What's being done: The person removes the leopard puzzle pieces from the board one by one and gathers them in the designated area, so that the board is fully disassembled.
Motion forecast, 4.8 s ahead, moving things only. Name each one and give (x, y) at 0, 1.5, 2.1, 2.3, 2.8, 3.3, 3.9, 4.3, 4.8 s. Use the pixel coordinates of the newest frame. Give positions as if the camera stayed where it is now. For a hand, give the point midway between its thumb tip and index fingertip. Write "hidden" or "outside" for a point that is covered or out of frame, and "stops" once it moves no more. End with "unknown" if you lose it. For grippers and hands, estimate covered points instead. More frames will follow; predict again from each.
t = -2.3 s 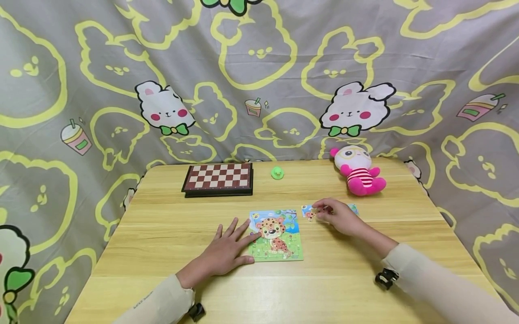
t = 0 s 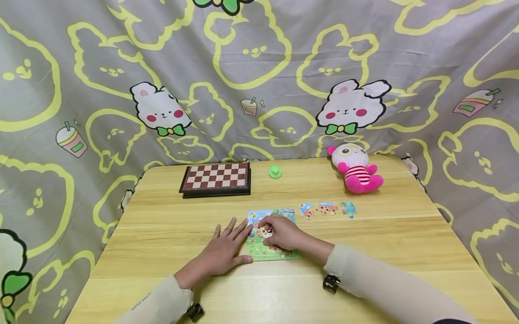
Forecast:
puzzle piece with ball and leopard cheek: (257, 231) (257, 232) (257, 231) (258, 231) (269, 230) (281, 229) (300, 228) (308, 228) (311, 228)
left hand: (254, 244) (253, 259) stops
right hand: (261, 237) (260, 232) (262, 231) (264, 230) (274, 229) (284, 229) (303, 226) (312, 226) (315, 226)

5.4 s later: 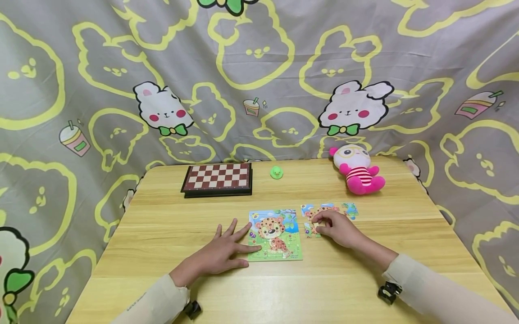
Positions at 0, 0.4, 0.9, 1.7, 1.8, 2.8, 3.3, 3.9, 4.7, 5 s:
right hand: (315, 227) (315, 227) (315, 226) (300, 226) (296, 227) (274, 235) stops

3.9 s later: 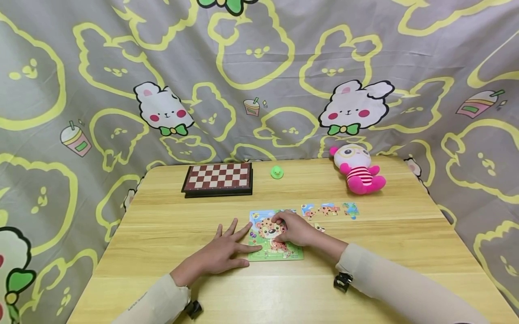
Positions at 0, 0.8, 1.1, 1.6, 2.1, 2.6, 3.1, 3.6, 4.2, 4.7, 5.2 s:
puzzle piece with leopard nose: (275, 233) (274, 232) (275, 232) (274, 232) (274, 232) (278, 231) (290, 231) (304, 232) (325, 230) (337, 228) (338, 231)
right hand: (273, 234) (273, 232) (273, 232) (273, 231) (274, 227) (280, 225) (291, 225) (304, 224) (326, 220) (337, 222) (337, 224)

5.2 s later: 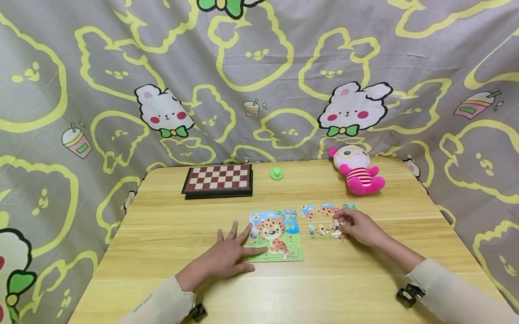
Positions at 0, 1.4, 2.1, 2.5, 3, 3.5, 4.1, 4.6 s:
right hand: (337, 224) (328, 224) (309, 225) (297, 231) (287, 234) (286, 237) (287, 234) (289, 231)

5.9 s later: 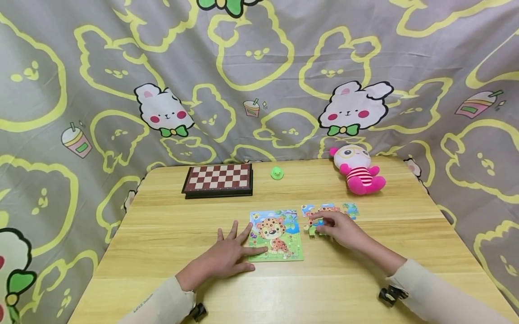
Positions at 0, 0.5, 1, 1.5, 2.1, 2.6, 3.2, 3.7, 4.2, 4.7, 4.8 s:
puzzle piece with pond and grass: (317, 227) (332, 226) (348, 224) (359, 227) stops
right hand: (314, 225) (329, 222) (346, 220) (357, 225) (358, 227) (358, 227) (357, 223) (334, 223) (307, 227) (288, 233) (285, 233)

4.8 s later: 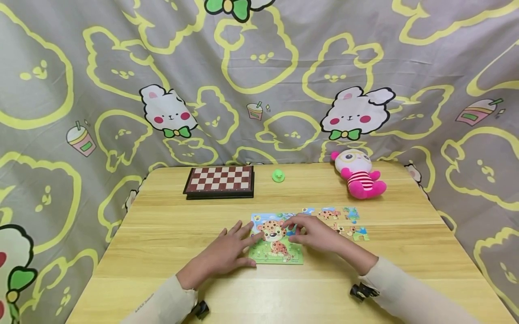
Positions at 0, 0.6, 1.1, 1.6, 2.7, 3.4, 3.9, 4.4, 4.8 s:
green grass corner puzzle piece: (259, 254) (259, 254) (259, 254) (259, 251) (259, 250) (261, 248) (265, 248) (275, 250) (286, 251)
right hand: (285, 235) (269, 244) (263, 249) (261, 252) (259, 246) (261, 243) (264, 242) (272, 243) (284, 244)

